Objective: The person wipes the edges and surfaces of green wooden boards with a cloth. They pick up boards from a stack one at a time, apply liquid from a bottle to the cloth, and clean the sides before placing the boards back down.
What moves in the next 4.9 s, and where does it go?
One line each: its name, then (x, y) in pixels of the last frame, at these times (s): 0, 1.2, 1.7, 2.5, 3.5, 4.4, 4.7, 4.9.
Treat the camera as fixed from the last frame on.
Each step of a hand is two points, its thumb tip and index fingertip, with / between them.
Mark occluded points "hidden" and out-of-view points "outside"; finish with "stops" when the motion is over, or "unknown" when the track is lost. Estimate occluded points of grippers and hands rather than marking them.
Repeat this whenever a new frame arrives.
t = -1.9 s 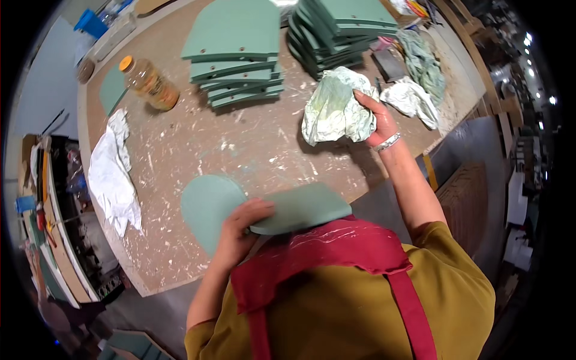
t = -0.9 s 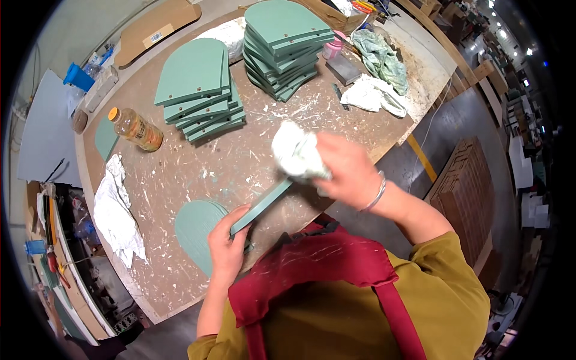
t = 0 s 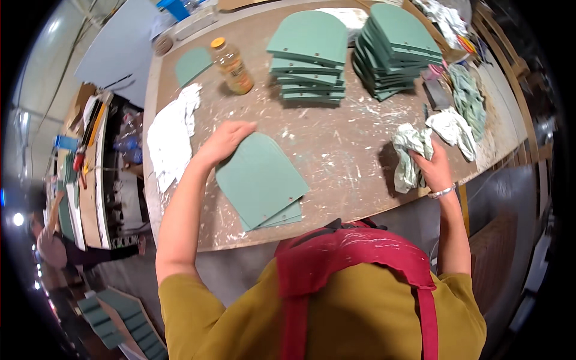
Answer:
green-stained white cloth: (410, 155) (418, 153) (433, 156) (412, 156) (393, 165) (332, 152) (390, 131) (385, 145)
green arched wooden board: (311, 38) (330, 88) (351, 163) (286, 151) (328, 142) (363, 139) (354, 148) (357, 151)
left hand: (251, 125)/(250, 136) (285, 79)/(282, 71) (329, 172)/(331, 160) (295, 138)/(301, 132) (306, 155)/(321, 154) (336, 170)/(333, 157) (340, 170)/(338, 153) (345, 176)/(343, 156)
right hand: (413, 153)/(412, 142) (422, 146)/(425, 133) (434, 156)/(442, 138) (415, 153)/(421, 138) (395, 165)/(399, 150) (341, 178)/(341, 159) (392, 120)/(392, 113) (393, 130)/(387, 123)

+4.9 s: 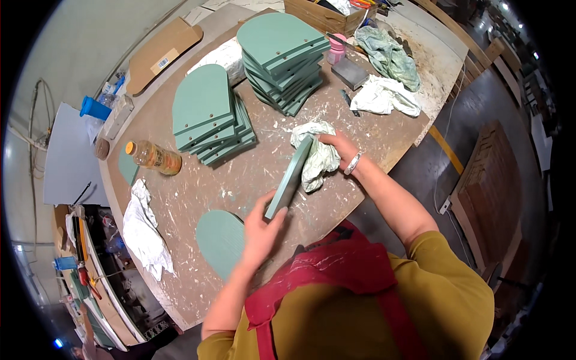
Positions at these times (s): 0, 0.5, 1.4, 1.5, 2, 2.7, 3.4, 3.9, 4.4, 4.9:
green-stained white cloth: (318, 155) (280, 150) (295, 175) (299, 182) (266, 188) (280, 168) (248, 218) (254, 205) (255, 205) (249, 216)
green arched wooden board: (290, 178) (271, 181) (274, 206) (275, 207) (268, 220) (260, 211) (244, 245) (254, 235) (255, 236) (254, 243)
left hand: (284, 211)/(275, 193) (280, 182)/(274, 169) (272, 221)/(266, 207) (271, 223)/(264, 208) (275, 221)/(268, 206) (257, 234)/(248, 219) (249, 253)/(240, 239) (252, 254)/(242, 240) (255, 253)/(245, 239) (258, 252)/(248, 239)
right hand: (318, 137)/(310, 133) (291, 173)/(289, 145) (295, 173)/(291, 162) (295, 173)/(293, 164) (281, 205)/(275, 190) (279, 169)/(274, 155) (273, 235)/(257, 213) (270, 217)/(261, 199) (272, 222)/(262, 202) (265, 230)/(253, 214)

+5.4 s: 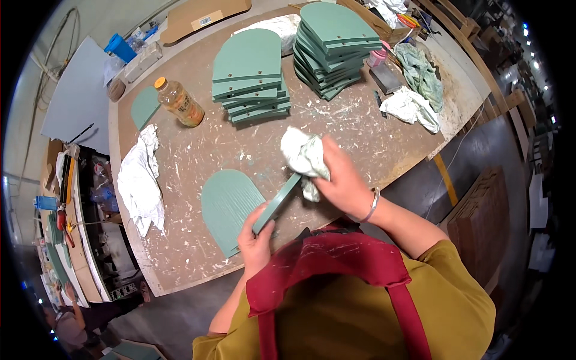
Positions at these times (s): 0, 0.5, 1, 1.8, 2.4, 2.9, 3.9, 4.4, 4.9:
green-stained white cloth: (305, 157) (312, 146) (303, 154) (332, 147) (290, 166) (303, 159) (293, 142) (310, 115) (298, 127)
green arched wooden board: (281, 200) (285, 194) (284, 197) (282, 180) (291, 198) (294, 190) (294, 184) (297, 178) (301, 183)
left hand: (271, 225)/(264, 208) (272, 224)/(266, 208) (272, 224)/(265, 209) (279, 214)/(266, 192) (295, 214)/(281, 187) (296, 212)/(279, 185) (292, 216)/(276, 188) (294, 216)/(280, 190) (295, 217)/(282, 188)
right hand: (315, 176)/(306, 153) (324, 160)/(320, 138) (307, 172)/(306, 153) (335, 143)/(333, 126) (290, 182)/(288, 152) (308, 176)/(308, 149) (295, 162)/(294, 140) (312, 120)/(315, 106) (308, 144)/(307, 127)

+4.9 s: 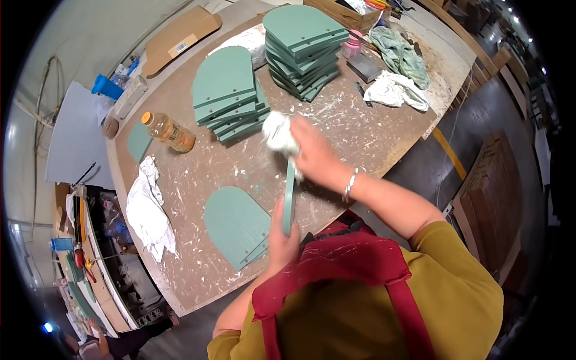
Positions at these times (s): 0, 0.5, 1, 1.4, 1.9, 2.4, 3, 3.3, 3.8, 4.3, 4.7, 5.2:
green-stained white cloth: (280, 135) (334, 140) (326, 165) (292, 204) (300, 224) (297, 182) (342, 163) (364, 120) (290, 131) (330, 139) (295, 127) (252, 157)
green arched wooden board: (290, 189) (237, 204) (230, 219) (236, 221) (236, 229) (223, 222) stops
green arched wooden board: (224, 76) (224, 76) (224, 76) (224, 76) (224, 76) (224, 76) (190, 70) (281, 143) (286, 161) (296, 154) (282, 162) (267, 135)
left hand: (295, 222)/(276, 197) (201, 175)/(205, 170) (224, 182)/(223, 174) (216, 214)/(205, 204) (231, 240)/(213, 232) (189, 148)/(189, 145) (168, 91)/(169, 90) (259, 167)/(254, 159) (282, 177)/(277, 166) (270, 184)/(265, 178) (283, 174)/(280, 160) (287, 186)/(276, 162)
right hand: (292, 150)/(288, 133) (329, 127)/(328, 116) (321, 158)/(318, 147) (281, 205)/(279, 193) (278, 226)/(274, 219) (284, 180)/(278, 172) (337, 151)/(332, 140) (366, 105)/(364, 94) (298, 145)/(297, 130) (328, 125)/(323, 117) (297, 142)/(291, 117) (268, 181)/(261, 164)

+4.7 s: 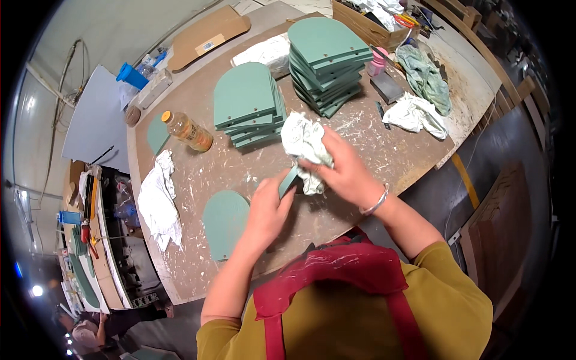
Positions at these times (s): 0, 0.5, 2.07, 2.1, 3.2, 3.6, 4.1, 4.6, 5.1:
green-stained white cloth: (306, 148) (261, 172) (274, 173) (276, 172) (298, 203) (306, 183) (322, 123) (284, 163) (291, 186)
green arched wooden board: (290, 180) (281, 149) (280, 211) (280, 212) (247, 196) (227, 201) (287, 196) (314, 203) (301, 233)
left hand: (291, 190)/(289, 177) (294, 202)/(286, 177) (293, 213)/(272, 186) (291, 215)/(270, 187) (220, 205)/(217, 187) (203, 202)/(214, 188) (277, 206)/(269, 189) (308, 218)/(306, 200) (274, 174)/(267, 163)
right hand: (307, 163)/(303, 137) (275, 197)/(269, 181) (265, 175)/(269, 151) (263, 168)/(267, 146) (281, 178)/(274, 177) (302, 170)/(297, 158) (325, 113)/(322, 97) (294, 136)/(284, 138) (292, 161)/(281, 163)

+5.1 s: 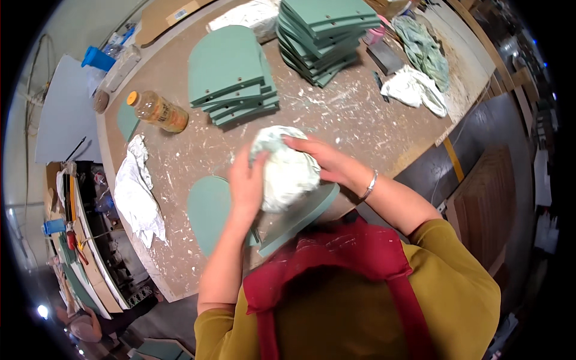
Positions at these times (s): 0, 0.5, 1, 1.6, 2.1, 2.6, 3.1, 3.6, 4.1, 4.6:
green-stained white cloth: (286, 167) (270, 164) (270, 171) (281, 168) (282, 159) (246, 137) (265, 146) (270, 142) (361, 115) (320, 182)
green arched wooden board: (299, 219) (299, 219) (299, 219) (299, 219) (299, 219) (299, 219) (299, 219) (299, 219) (309, 200) (301, 204)
plastic bottle with orange cap: (159, 112) (159, 112) (154, 109) (218, 165) (205, 159) (202, 139) (153, 105) (164, 108) stops
left hand: (266, 155)/(256, 141) (235, 131)/(231, 124) (164, 100)/(133, 106) (221, 177)/(228, 144) (214, 163)/(232, 137) (208, 156)/(198, 119) (162, 98)/(134, 93) (255, 229)/(248, 190) (298, 220)/(293, 203) (292, 219)/(290, 207)
right hand: (287, 139)/(272, 140) (281, 158)/(271, 144) (285, 161)/(274, 150) (291, 159)/(283, 144) (291, 152)/(285, 138) (261, 125)/(248, 114) (282, 137)/(272, 127) (283, 131)/(272, 122) (376, 111)/(371, 92) (341, 206)/(333, 189)

